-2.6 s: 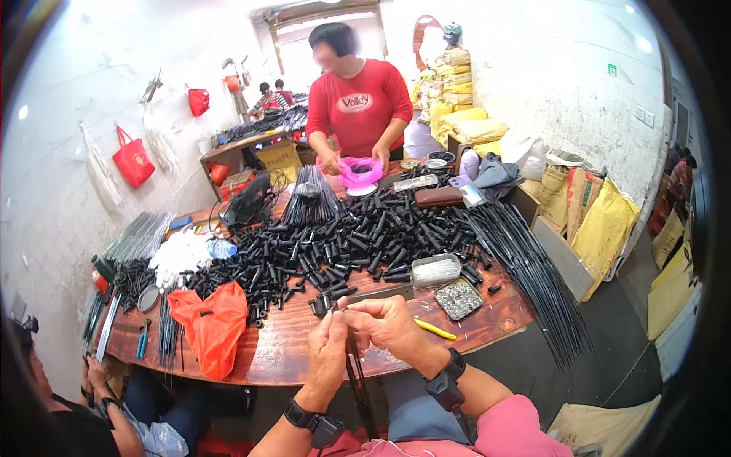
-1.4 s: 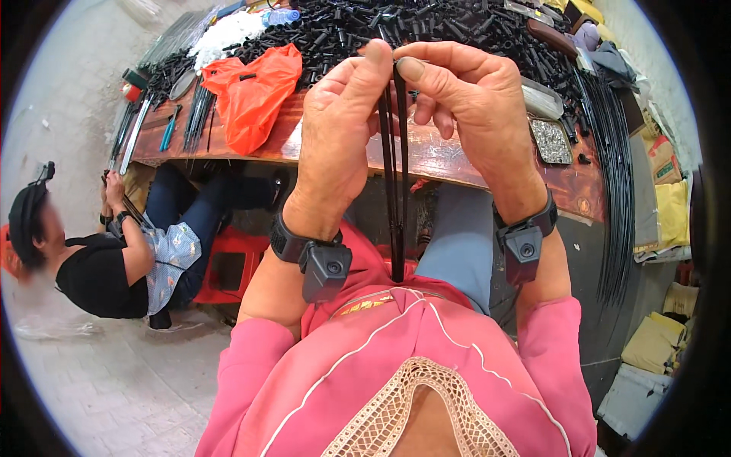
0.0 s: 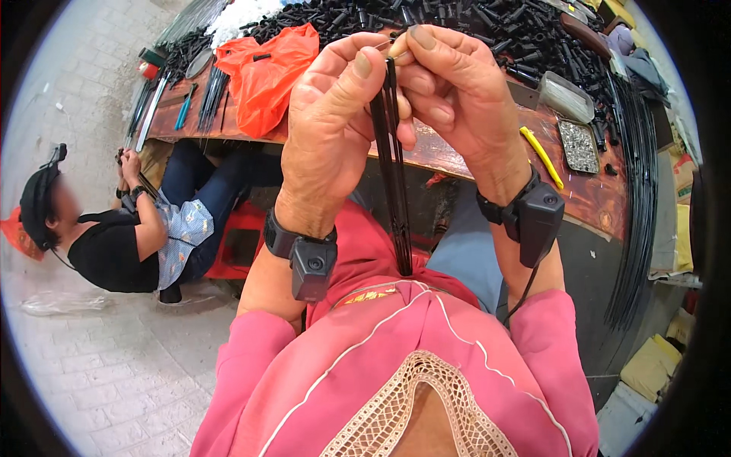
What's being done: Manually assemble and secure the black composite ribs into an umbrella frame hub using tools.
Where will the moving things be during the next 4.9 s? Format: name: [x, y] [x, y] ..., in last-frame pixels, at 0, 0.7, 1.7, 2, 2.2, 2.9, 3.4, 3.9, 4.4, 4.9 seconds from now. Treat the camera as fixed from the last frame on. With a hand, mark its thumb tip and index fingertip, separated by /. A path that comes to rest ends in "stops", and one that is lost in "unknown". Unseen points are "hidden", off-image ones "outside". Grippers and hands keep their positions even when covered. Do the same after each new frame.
bundle of black umbrella ribs: [394, 166] [388, 195] [391, 160] [392, 157] [389, 155] [397, 152] [397, 149] [394, 152] [407, 156] [412, 152]
left hand: [345, 48]/[392, 43] [343, 46]/[381, 69] [350, 36]/[361, 46] [354, 36]/[365, 47] [355, 38]/[370, 49] [353, 53]/[356, 40] [349, 43]/[362, 45] [360, 42]/[368, 43] [381, 45]/[390, 40] [391, 60]/[403, 41]
right hand: [428, 28]/[396, 58] [380, 107]/[393, 103] [377, 78]/[386, 80] [379, 79]/[386, 76] [382, 72]/[381, 67] [373, 77]/[395, 89] [391, 72]/[396, 87] [385, 70]/[382, 82] [402, 70]/[400, 87] [422, 63]/[410, 65]

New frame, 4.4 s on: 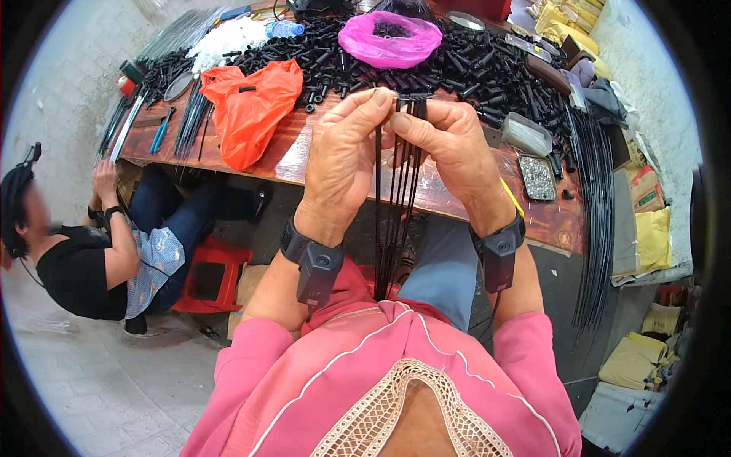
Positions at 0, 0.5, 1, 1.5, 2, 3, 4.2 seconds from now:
bundle of black umbrella ribs: [394, 197] [396, 193] [433, 197] [444, 189] [448, 193] [384, 204] [390, 201]
small black plastic umbrella hub: hidden hidden hidden hidden [383, 126] [370, 87] [381, 94]
left hand: [378, 97]/[385, 92] [383, 110]/[393, 92] [303, 138]/[305, 128] [390, 128]/[392, 118] [381, 129]/[378, 125] [358, 74]/[378, 71] [371, 102]/[381, 84]
right hand: [394, 120]/[390, 135] [411, 114]/[399, 114] [476, 119]/[460, 123] [488, 125]/[471, 128] [478, 131]/[461, 133] [374, 127]/[373, 143] [377, 120]/[373, 132]

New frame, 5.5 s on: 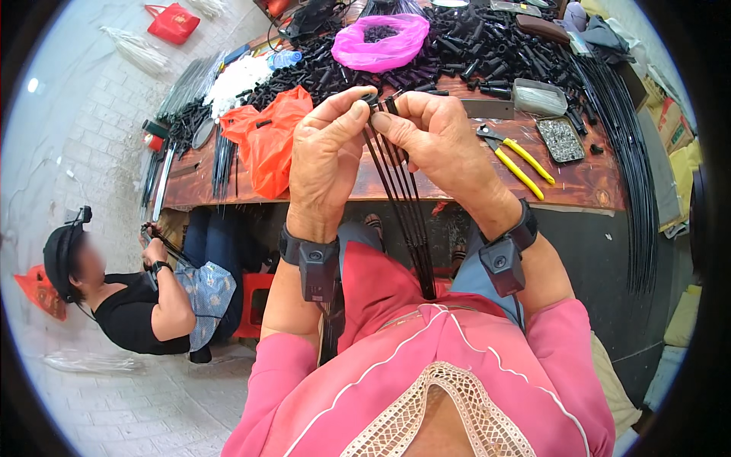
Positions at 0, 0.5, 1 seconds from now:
left hand: [358, 106]/[366, 89] [352, 117]/[370, 97] [341, 117]/[365, 98]

